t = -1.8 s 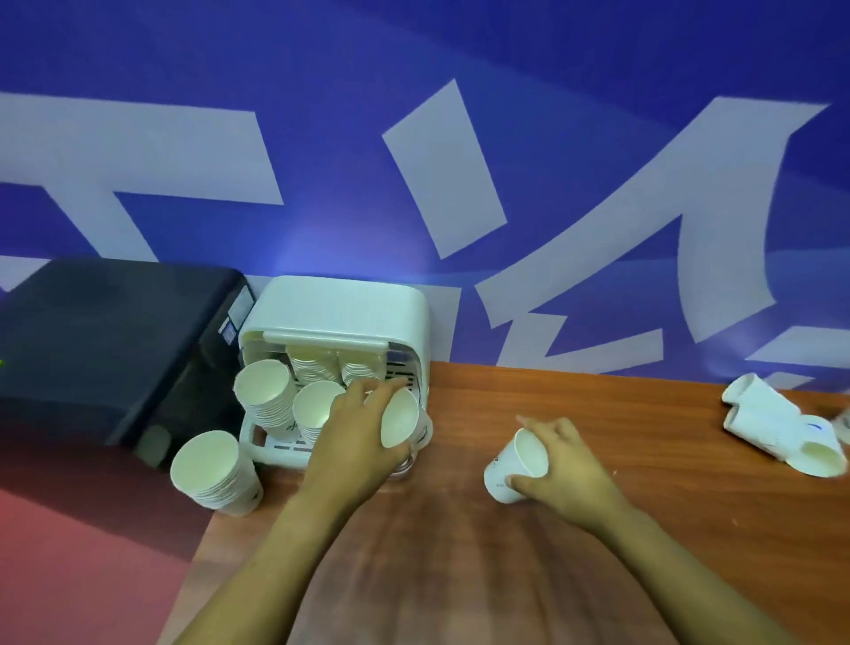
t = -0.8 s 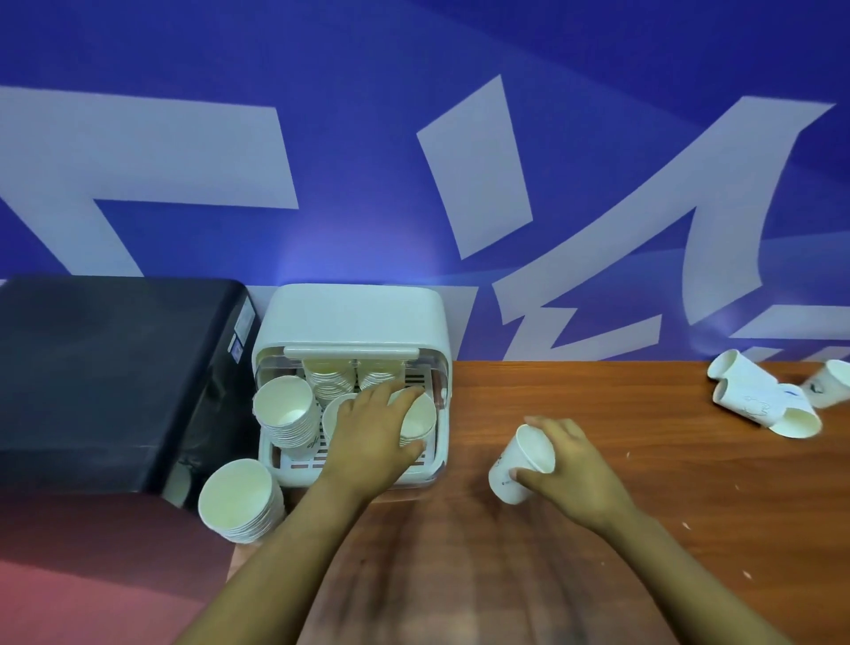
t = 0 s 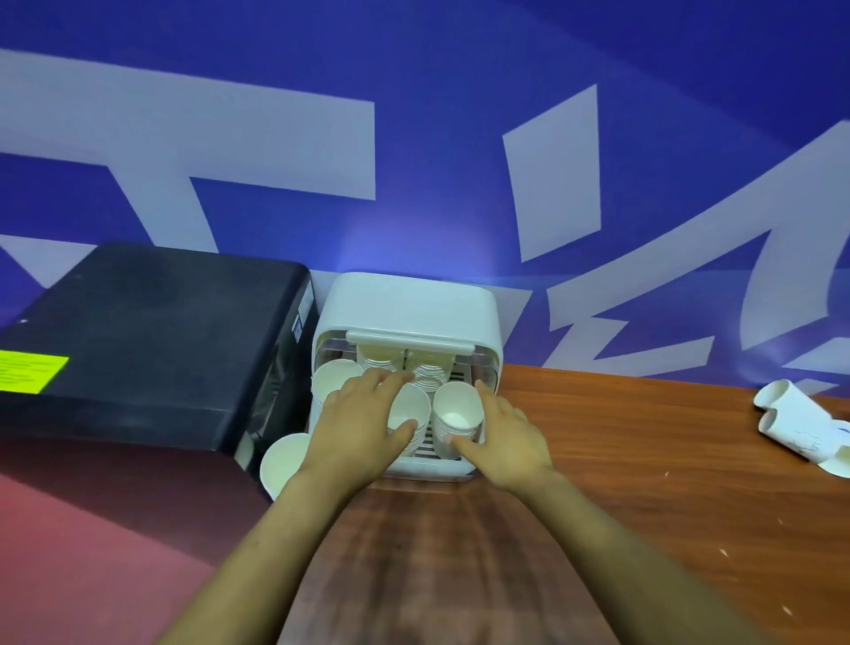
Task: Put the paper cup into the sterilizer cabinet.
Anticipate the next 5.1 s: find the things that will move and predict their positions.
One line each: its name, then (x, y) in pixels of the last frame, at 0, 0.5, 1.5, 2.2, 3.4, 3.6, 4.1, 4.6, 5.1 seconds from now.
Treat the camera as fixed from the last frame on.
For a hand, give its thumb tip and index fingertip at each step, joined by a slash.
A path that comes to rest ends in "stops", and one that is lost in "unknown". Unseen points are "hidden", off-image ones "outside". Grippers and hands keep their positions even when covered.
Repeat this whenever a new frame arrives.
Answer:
white paper cup: (796, 434) (796, 434) (796, 434) (812, 434) (781, 450) (785, 469) (721, 495) (607, 503) (513, 427)
white paper cup: (838, 455) (838, 455) (838, 455) outside (845, 462) outside (795, 505) (680, 499) (616, 457)
left hand: (415, 414)/(412, 364) (523, 475)/(521, 427) (813, 528)/(787, 489) outside (836, 461)/(812, 416) outside/(813, 434) (806, 541)/(745, 476) (659, 544)/(617, 472) (555, 459)/(516, 387)
right hand: (448, 434)/(478, 378) (575, 483)/(575, 455) outside outside outside outside outside/(844, 479) (721, 535)/(700, 458) (644, 484)/(633, 416)

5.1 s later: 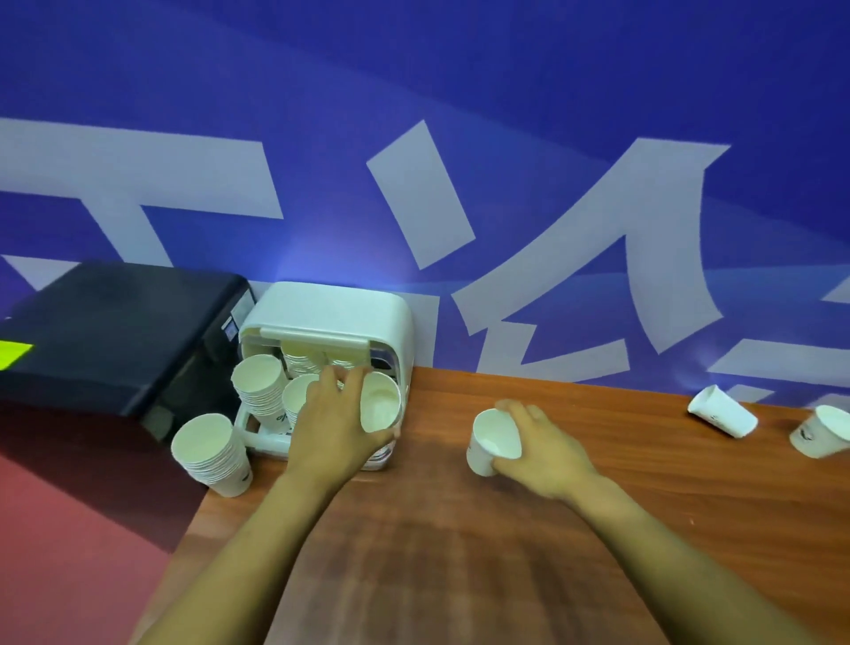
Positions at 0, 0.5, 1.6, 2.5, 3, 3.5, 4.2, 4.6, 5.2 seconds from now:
white paper cup: (379, 404) (352, 384) (330, 386) hidden hidden hidden hidden hidden hidden
white paper cup: (493, 442) (459, 427) (362, 390) stops
white paper cup: (722, 411) (722, 411) (722, 411) (722, 411) (722, 411) (722, 411) (730, 415) (713, 424) (764, 453)
white paper cup: (821, 432) (821, 432) (821, 432) (821, 432) (821, 432) (821, 432) (811, 433) (798, 443) (811, 455)
left hand: (399, 429)/(372, 367) (367, 407)/(348, 348) (313, 406)/(303, 354) (465, 447)/(461, 406) (656, 510)/(639, 478) (727, 478)/(710, 443) (734, 416)/(747, 383) (714, 410)/(721, 385) (817, 470)/(774, 412)
right hand: (492, 458)/(496, 400) (453, 443)/(467, 385) (339, 410)/(376, 353) (513, 474)/(520, 440) (717, 539)/(707, 513) (797, 506)/(784, 485) (843, 431)/(844, 400) (830, 432)/(835, 405) outside

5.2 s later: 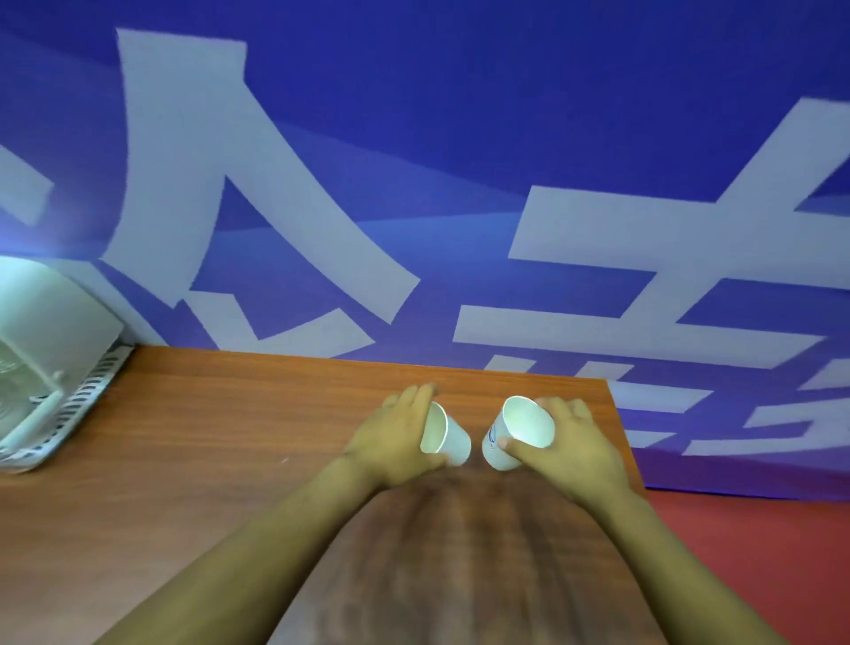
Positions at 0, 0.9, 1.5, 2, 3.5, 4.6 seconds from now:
white paper cup: (445, 435) outside outside outside hidden hidden
white paper cup: (517, 432) (195, 452) (177, 441) (151, 451) (39, 383) hidden
stack of white paper cups: outside outside hidden hidden (20, 401) (87, 375)
left hand: (452, 456)/(440, 389) outside outside outside outside outside
right hand: (501, 439)/(531, 406) (39, 493)/(99, 431) (22, 463)/(82, 414) outside/(43, 417) outside outside/(9, 365)

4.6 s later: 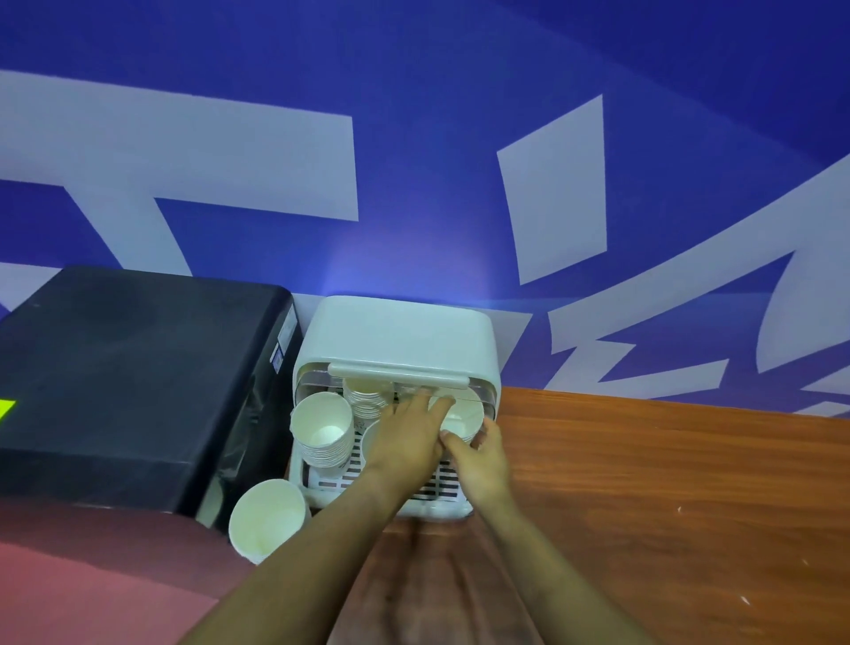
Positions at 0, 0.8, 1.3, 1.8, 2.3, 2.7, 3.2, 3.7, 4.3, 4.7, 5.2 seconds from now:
stack of white paper cups: (270, 521) (302, 519) (321, 530) (407, 514) (461, 452) (456, 462) (443, 464) (432, 460) (435, 458) (431, 455) (444, 449)
stack of white paper cups: (373, 443) (373, 443) (373, 443) (373, 443) (373, 443) (373, 443) (396, 464) (390, 459) (390, 461) (388, 459) (398, 443)
left hand: (440, 430)/(450, 390) (305, 540)/(308, 461) (296, 573)/(317, 496) (410, 574)/(418, 465) (458, 493)/(467, 408) (446, 487)/(450, 432) (415, 428)/(408, 393) (406, 403)/(380, 395) (418, 407)/(413, 398) (415, 409)/(408, 395) (402, 455)/(399, 425)
right hand: (437, 436)/(458, 414) (357, 531)/(361, 515) (287, 596)/(293, 524) (383, 590)/(392, 512) (456, 497)/(455, 440) (449, 509)/(458, 449) (427, 471)/(446, 414) (406, 442)/(428, 409) (413, 435)/(431, 406) (404, 432)/(422, 396) (434, 472)/(456, 412)

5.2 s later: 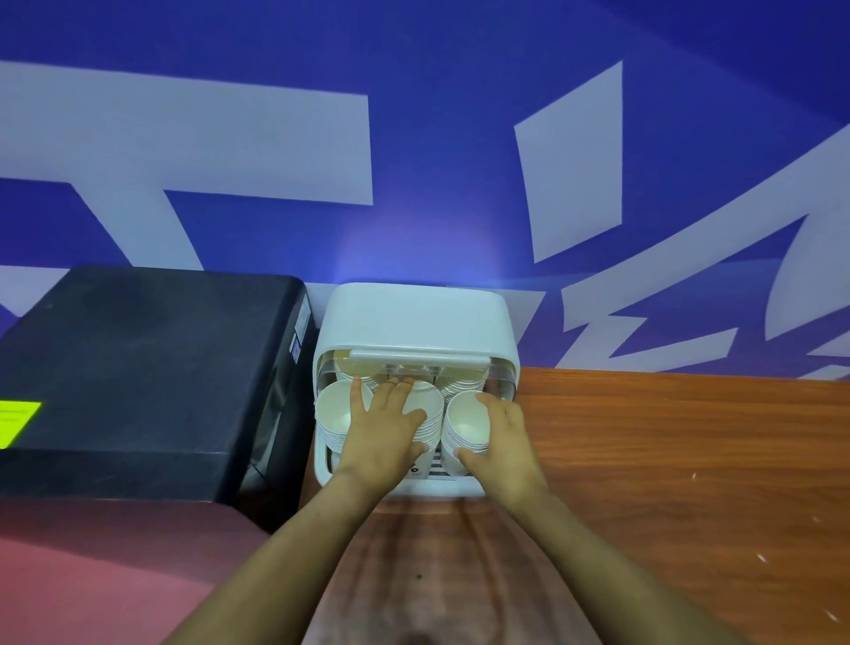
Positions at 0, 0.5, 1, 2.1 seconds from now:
stack of white paper cups: (340, 415) (340, 415) (358, 404) hidden
clear sterilizer cabinet lid with white handle: (420, 359) (420, 359) (420, 359) (421, 382)
left hand: (426, 437)/(420, 408) (408, 461)/(412, 407) (373, 417)/(392, 378) (390, 394)/(399, 376)
right hand: (459, 452)/(476, 392) (454, 436)/(474, 379) (486, 430)/(475, 414) (471, 394)/(456, 370)

